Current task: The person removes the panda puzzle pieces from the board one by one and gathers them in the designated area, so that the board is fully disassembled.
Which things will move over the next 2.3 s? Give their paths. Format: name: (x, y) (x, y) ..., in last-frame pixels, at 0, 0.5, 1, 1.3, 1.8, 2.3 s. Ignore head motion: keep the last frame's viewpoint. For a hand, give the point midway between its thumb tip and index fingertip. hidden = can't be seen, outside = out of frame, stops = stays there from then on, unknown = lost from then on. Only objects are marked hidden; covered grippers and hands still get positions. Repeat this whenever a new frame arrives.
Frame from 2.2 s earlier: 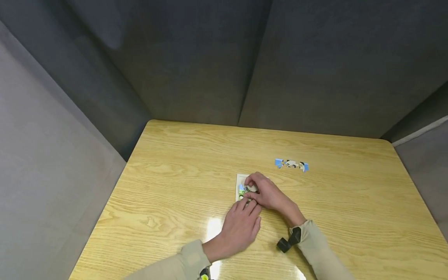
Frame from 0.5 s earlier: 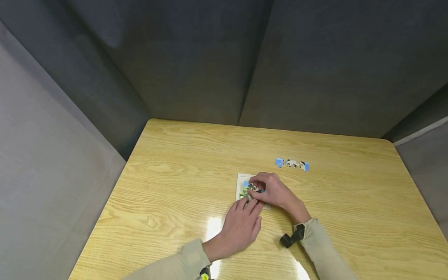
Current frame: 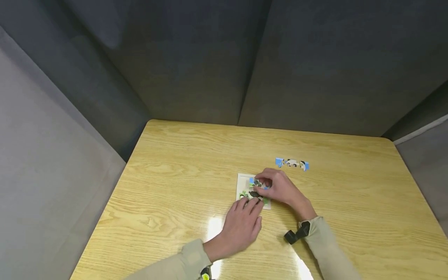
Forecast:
blue and green puzzle piece with bamboo: (255, 183) (275, 177) (279, 174) (280, 174) (280, 173) hidden
right hand: (261, 183) (280, 177) (286, 175) (286, 175) (287, 174) (280, 177)

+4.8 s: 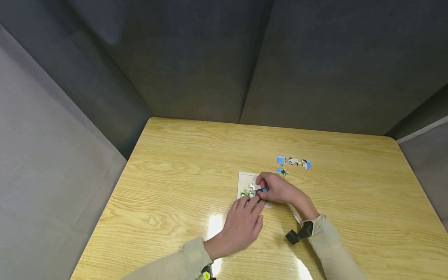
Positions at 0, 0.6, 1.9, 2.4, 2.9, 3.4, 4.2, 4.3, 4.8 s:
black and white panda chest puzzle piece: (255, 187) (255, 187) (250, 189) (251, 188) (251, 186) (252, 185) (265, 181) (270, 180) (293, 175)
right hand: (264, 188) (264, 188) (258, 188) (258, 188) (258, 186) (258, 185) (274, 182) (279, 181) (300, 177)

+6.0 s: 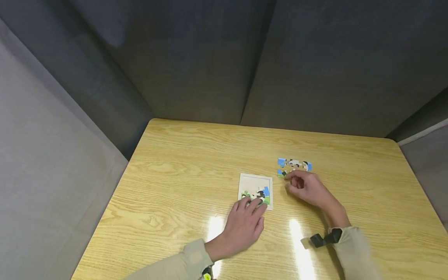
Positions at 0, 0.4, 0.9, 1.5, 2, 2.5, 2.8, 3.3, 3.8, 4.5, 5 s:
blue edge puzzle piece with panda shoulder: (264, 192) (264, 192) (263, 191) (264, 190) (267, 191) (275, 187) (292, 180) (306, 177) stops
right hand: (291, 182) (274, 189) (271, 189) (271, 189) (274, 190) (284, 188) (299, 181) (313, 177) (315, 177) (314, 177) (307, 179)

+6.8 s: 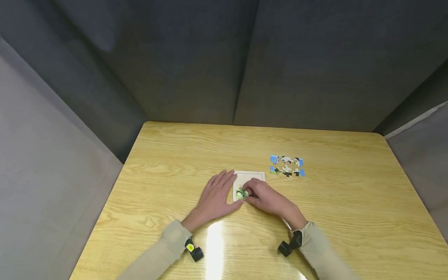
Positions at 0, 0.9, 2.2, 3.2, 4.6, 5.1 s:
green corner puzzle piece with panda foot: (241, 194) (241, 194) (240, 196) (240, 195) (267, 186) (275, 184)
right hand: (249, 193) (249, 194) (248, 196) (249, 196) (276, 188) (283, 185)

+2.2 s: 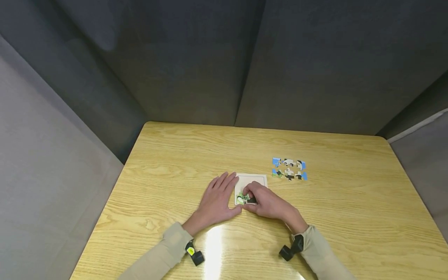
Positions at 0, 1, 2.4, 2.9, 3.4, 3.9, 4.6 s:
green corner puzzle piece with panda foot: (242, 199) (242, 198) (270, 190) (278, 187) stops
right hand: (249, 199) (250, 199) (278, 191) (285, 188) (285, 187) (281, 189) (260, 199)

